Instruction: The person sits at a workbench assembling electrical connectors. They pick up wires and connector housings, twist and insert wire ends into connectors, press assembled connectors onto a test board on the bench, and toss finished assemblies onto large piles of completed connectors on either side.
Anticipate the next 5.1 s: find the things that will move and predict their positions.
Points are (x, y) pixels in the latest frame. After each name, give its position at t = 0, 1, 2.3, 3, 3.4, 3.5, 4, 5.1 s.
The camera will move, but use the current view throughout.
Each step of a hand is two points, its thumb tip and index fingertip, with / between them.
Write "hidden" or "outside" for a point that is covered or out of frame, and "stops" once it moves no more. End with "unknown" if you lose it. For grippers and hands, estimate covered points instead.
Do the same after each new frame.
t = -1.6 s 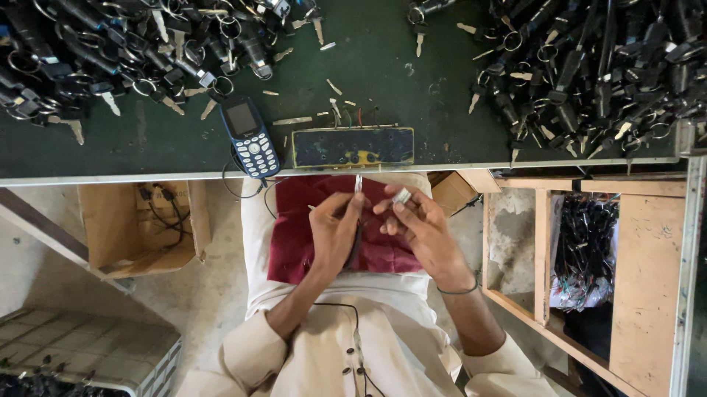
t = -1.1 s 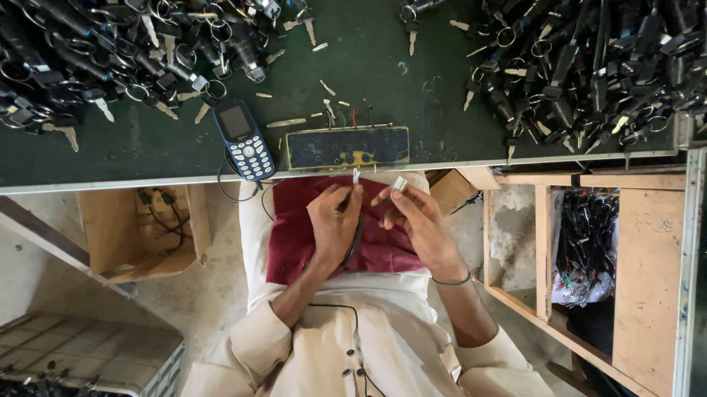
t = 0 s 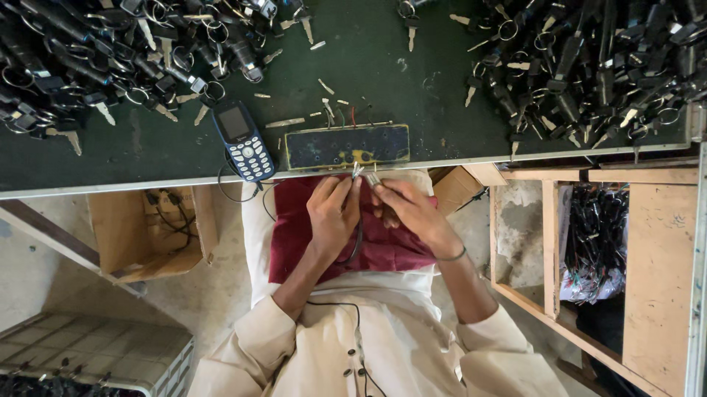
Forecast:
black ignition switch with cable, white connectors and keys: (358, 227) (358, 222) (344, 223) (343, 220) (336, 212) (341, 221) (348, 208) (354, 212)
left hand: (357, 182)/(353, 181) (347, 187)/(344, 196) (331, 179)/(330, 198) (337, 172)/(343, 184) (331, 161)/(349, 173) (320, 181)/(325, 174) (386, 244)/(381, 223) (372, 231)/(365, 203)
right hand: (378, 187)/(376, 205) (364, 177)/(359, 179) (363, 177)/(357, 180) (342, 232)/(336, 220) (369, 225)/(362, 208) (386, 231)/(381, 216) (415, 237)/(412, 228) (404, 194)/(414, 178)

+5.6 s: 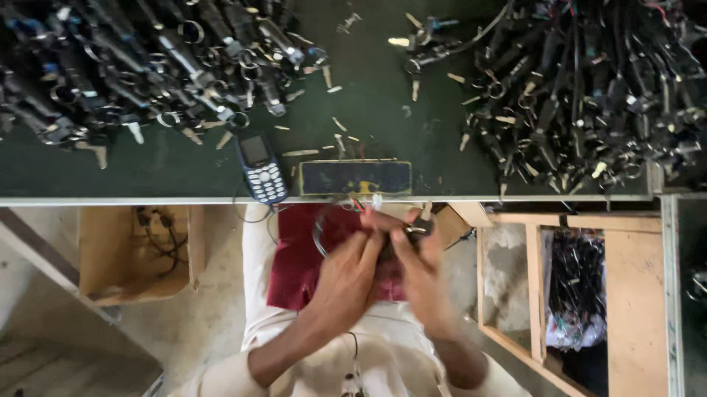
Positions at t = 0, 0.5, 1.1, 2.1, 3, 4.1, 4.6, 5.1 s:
black ignition switch with cable, white connectors and keys: (359, 234) (206, 68) hidden hidden hidden hidden hidden hidden
black ignition switch with cable, white connectors and keys: hidden hidden hidden (371, 210) (348, 237) (345, 253) (349, 252) (354, 257)
left hand: (382, 273)/(387, 241) (220, 97)/(211, 70) (317, 219)/(329, 194) (355, 204)/(381, 189) (358, 233)/(366, 238) (355, 254)/(359, 259) (353, 261)/(356, 268) (363, 260)/(365, 269)
right hand: (393, 237)/(384, 214) (517, 199)/(510, 174) (510, 55)/(515, 49) (349, 262)/(346, 242) (400, 215)/(381, 215) (360, 243)/(357, 246) (360, 247)/(358, 253) (370, 245)/(376, 252)

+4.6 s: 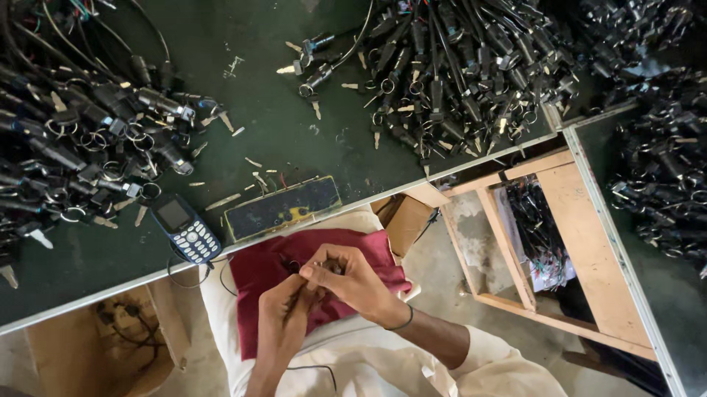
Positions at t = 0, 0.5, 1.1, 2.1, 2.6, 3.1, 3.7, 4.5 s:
black ignition switch with cable, white connectors and keys: (303, 278) (310, 281) (312, 272) (311, 262) (310, 255) (313, 255) (314, 274) (306, 270)
left hand: (311, 284)/(317, 290) (320, 281)/(325, 288) (308, 240)/(317, 251) (307, 233)/(309, 246) (304, 233)/(305, 236) (304, 231)/(307, 236) (296, 242)/(297, 251) (289, 242)/(289, 243)
right hand: (307, 270)/(309, 276) (319, 264)/(328, 269) (342, 239)/(333, 240) (338, 237)/(333, 241) (317, 225)/(328, 242) (318, 223)/(325, 242) (310, 226)/(307, 234) (304, 233)/(301, 236)

